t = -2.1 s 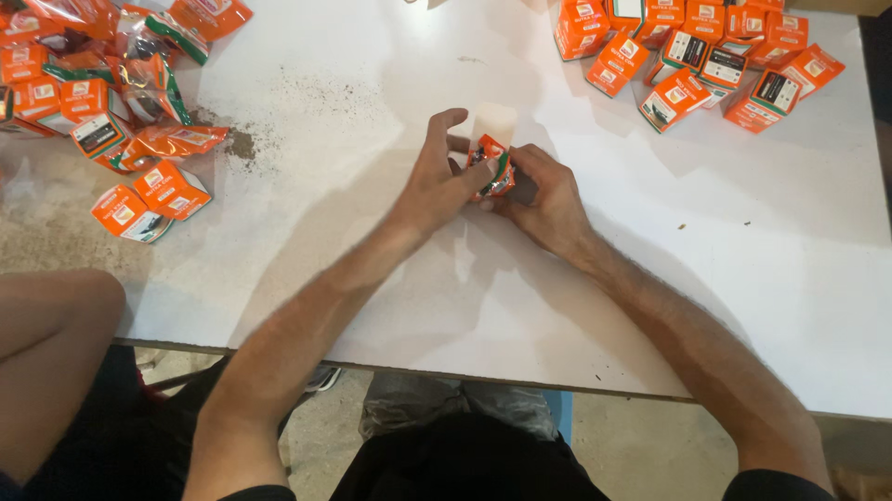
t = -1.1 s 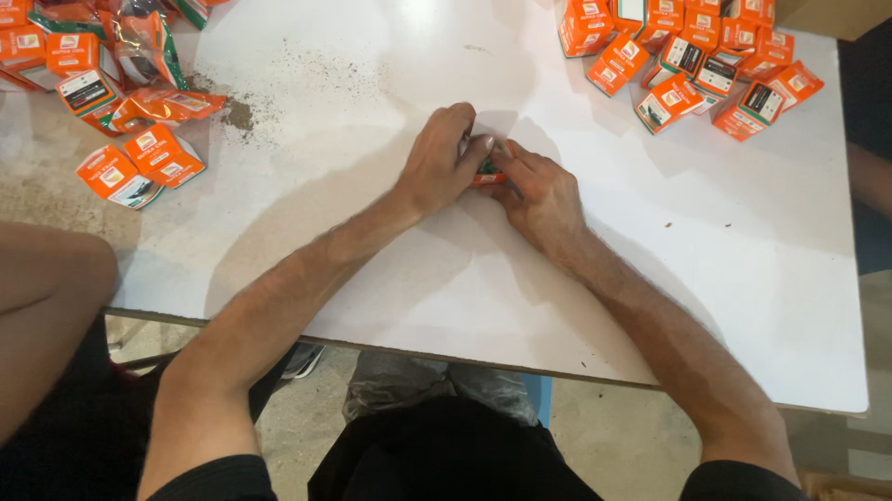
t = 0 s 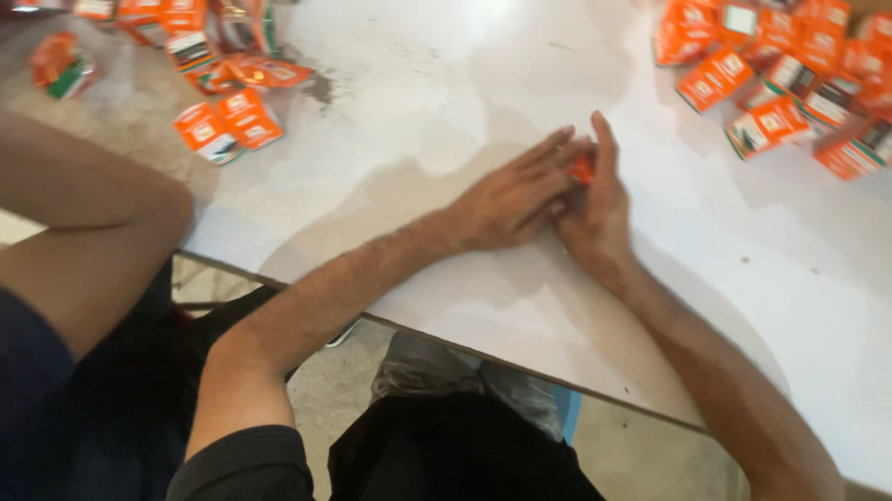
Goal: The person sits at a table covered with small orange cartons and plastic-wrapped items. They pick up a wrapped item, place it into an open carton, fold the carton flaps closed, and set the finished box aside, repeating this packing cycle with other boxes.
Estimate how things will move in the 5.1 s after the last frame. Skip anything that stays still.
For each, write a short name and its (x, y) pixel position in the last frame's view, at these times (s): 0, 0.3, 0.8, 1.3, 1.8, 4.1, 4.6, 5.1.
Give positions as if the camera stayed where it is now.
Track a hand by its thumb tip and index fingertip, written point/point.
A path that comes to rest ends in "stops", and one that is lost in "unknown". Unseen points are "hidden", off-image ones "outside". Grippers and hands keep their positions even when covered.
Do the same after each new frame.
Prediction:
small orange carton: (581, 167) (711, 104) (692, 113) (692, 113) (692, 113) (689, 93) (684, 106) (684, 104)
orange and green plastic packet: (268, 70) (268, 70) (320, 49) (382, 25) stops
orange and green plastic packet: hidden hidden hidden hidden hidden hidden outside (396, 37)
small orange carton: (206, 132) (206, 132) (272, 99) (305, 82) (267, 138) hidden hidden hidden
small orange carton: (251, 118) (251, 118) (303, 105) (351, 92) (365, 97) hidden hidden hidden
small orange carton: (194, 54) (194, 54) (254, 40) (316, 26) (319, 57) hidden hidden hidden
left hand: (556, 203)/(569, 179) (256, 92)/(168, 69) unknown
right hand: (553, 197)/(590, 127) (593, 161)/(674, 92) (588, 168)/(653, 107) (446, 130)/(447, 68) (263, 141)/(272, 82) (631, 128)/(668, 77) (646, 131)/(676, 85) (650, 120)/(681, 81)

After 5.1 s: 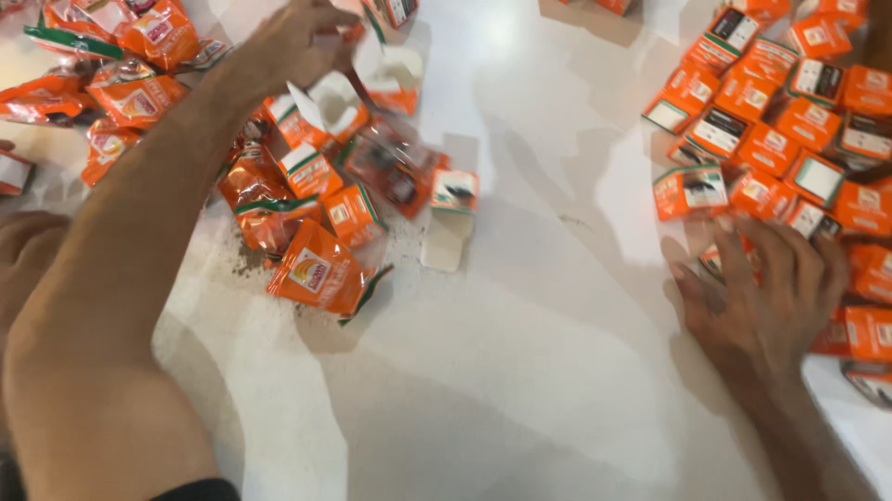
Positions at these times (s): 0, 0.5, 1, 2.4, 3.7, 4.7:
small orange carton: (728, 259) (745, 252) (745, 252) (745, 252) (745, 252) hidden
small orange carton: (452, 206) (520, 283) (567, 321) (555, 322) (557, 325) hidden
orange and green plastic packet: (321, 271) (321, 271) (382, 276) (583, 401) hidden hidden
small orange carton: (393, 81) (393, 81) (393, 81) (393, 81) (393, 81) (575, 331)
orange and green plastic packet: (393, 160) (481, 232) (481, 232) (481, 232) (481, 232) (501, 248)
small orange carton: (323, 111) (391, 188) stops
left hand: (362, 38)/(353, 6) (508, 387)/(521, 360) (381, 285)/(404, 257) (557, 329)/(556, 322) (554, 408)/(573, 393) (492, 253)/(523, 222)
right hand: (685, 268)/(723, 237) (547, 350)/(540, 283) (547, 379)/(607, 359) (571, 393)/(596, 346) (575, 387)/(577, 376) (571, 364)/(604, 327)

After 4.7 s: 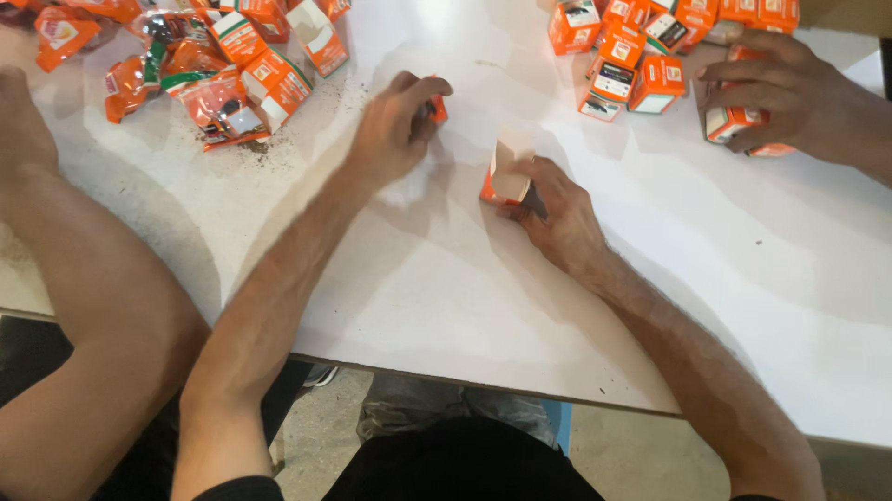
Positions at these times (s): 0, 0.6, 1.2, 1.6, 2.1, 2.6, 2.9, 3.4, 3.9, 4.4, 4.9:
small orange carton: (506, 182) (504, 194) (491, 192) (484, 191) (490, 190) (527, 138) (574, 101) stops
orange and green plastic packet: (432, 110) (492, 170) (483, 171) (483, 196) hidden hidden hidden hidden hidden hidden hidden
small orange carton: (318, 39) (318, 39) (318, 39) (318, 39) (318, 39) (318, 39) (418, 112) (492, 189) (499, 186) stops
orange and green plastic packet: (220, 107) (220, 107) (220, 107) (220, 107) (220, 107) (220, 107) (220, 107) (222, 96) (451, 182) (500, 183) (502, 182)
left hand: (428, 128)/(447, 86) (502, 212)/(501, 180) (488, 170)/(481, 156) (488, 182)/(483, 181) (488, 201)/(491, 188) (445, 160)/(449, 125) (398, 101)/(418, 81) (267, 122)/(225, 92) (439, 205)/(440, 193) (501, 196)/(497, 180) (492, 176)/(488, 167)
right hand: (505, 206)/(523, 159) (497, 213)/(508, 159) (496, 216)/(500, 165) (492, 214)/(504, 177) (495, 216)/(508, 176) (527, 175)/(531, 136) (497, 198)/(536, 120) (489, 212)/(509, 161) (491, 221)/(502, 177) (491, 223)/(503, 175) (488, 222)/(504, 168)

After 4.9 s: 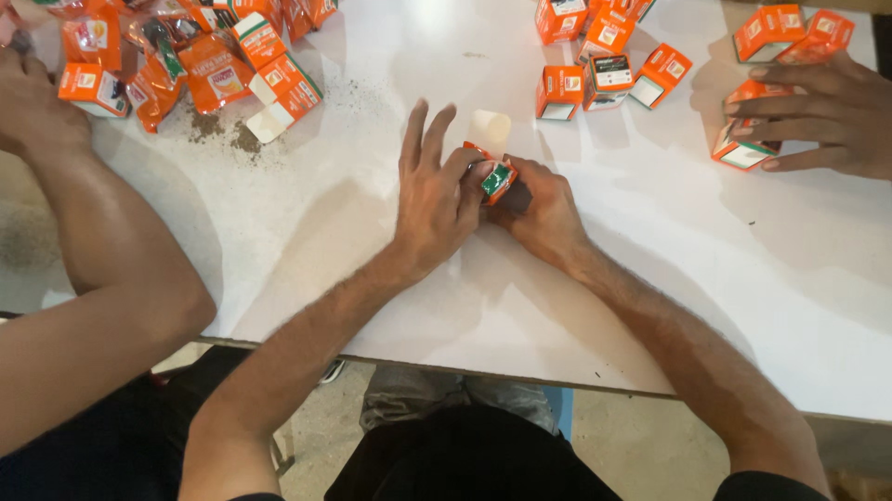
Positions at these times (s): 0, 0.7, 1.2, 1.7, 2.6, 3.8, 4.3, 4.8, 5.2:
small orange carton: (493, 178) (481, 186) (474, 182) (480, 188) (532, 49) hidden hidden hidden hidden
orange and green plastic packet: (491, 174) (486, 186) (470, 181) hidden hidden hidden hidden hidden hidden
small orange carton: (286, 92) (286, 92) (286, 92) (286, 92) (296, 81) (380, 306) (485, 205) (469, 194) (462, 197)
orange and green plastic packet: (216, 74) (216, 74) (216, 74) (216, 74) (216, 74) (328, 122) (467, 193) (460, 190) (455, 185)
left hand: (482, 168)/(478, 159) (464, 169)/(463, 165) (460, 156)/(474, 170) (483, 214)/(488, 185) (319, 109)/(270, 53) (334, 138)/(326, 107) (464, 221)/(476, 204) (472, 192)/(455, 154) (460, 188)/(451, 186)
right hand: (481, 215)/(495, 160) (483, 218)/(506, 152) (502, 214)/(488, 163) (497, 211)/(514, 175) (509, 158)/(533, 92) (397, 323)/(386, 300) (484, 229)/(484, 170) (475, 233)/(485, 143) (478, 225)/(474, 187)

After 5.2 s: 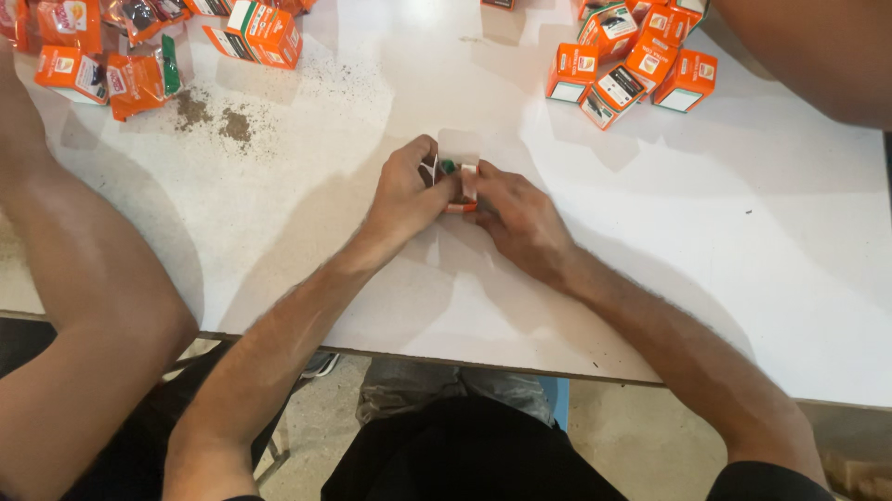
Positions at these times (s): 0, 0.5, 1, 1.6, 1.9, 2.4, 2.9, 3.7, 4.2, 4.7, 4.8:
small orange carton: (457, 186) (459, 186) (460, 190) (500, 112) (503, 77) stops
small orange carton: (261, 33) (261, 33) (261, 33) (261, 33) (339, 48) (466, 116) (458, 170) (474, 189) (461, 165) (454, 159) (452, 162)
orange and green plastic packet: hidden hidden hidden hidden hidden hidden hidden (458, 178) (448, 152) stops
left hand: (455, 178)/(446, 176) (444, 161)/(454, 172) (457, 217)/(465, 186) (371, 122)/(346, 76) (361, 65)/(336, 26) (457, 146)/(471, 103) (331, 21)/(332, 23) (466, 213)/(459, 162) (458, 155)/(451, 150) stops
right hand: (473, 216)/(469, 176) (478, 220)/(468, 182) (476, 219)/(493, 187) (505, 152)/(491, 120) (457, 193)/(477, 120) (472, 164)/(498, 107) (460, 198)/(474, 136) (466, 204)/(480, 147) (467, 202)/(478, 142) (463, 193)/(489, 135) (468, 197)/(470, 150)

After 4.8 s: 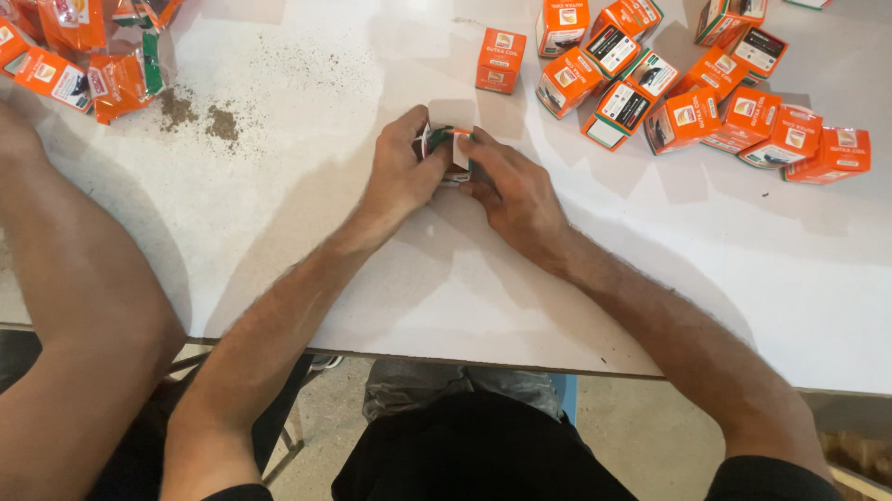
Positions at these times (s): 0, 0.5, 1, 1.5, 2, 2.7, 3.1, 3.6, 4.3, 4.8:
small orange carton: (449, 153) (453, 154) (457, 164) (450, 156) (546, 12) stops
orange and green plastic packet: (440, 143) (462, 147) hidden hidden hidden hidden hidden hidden hidden hidden
small orange carton: hidden hidden hidden hidden outside outside (440, 10) (478, 90) (470, 170) (451, 157)
orange and green plastic packet: hidden hidden hidden hidden outside (230, 17) (269, 28) (357, 62) (461, 160) (456, 155)
left hand: (449, 145)/(454, 134) (456, 138)/(462, 134) (463, 178)/(461, 160) (417, 144)/(422, 110) (369, 17)/outside unknown
right hand: (468, 188)/(469, 139) (469, 189)/(471, 156) (475, 187)/(492, 149) (451, 188)/(455, 123) (416, 61)/(434, 14) (447, 58)/outside (430, 95)/(417, 52) (487, 115)/(487, 69) (462, 204)/(470, 139) (464, 198)/(473, 131)

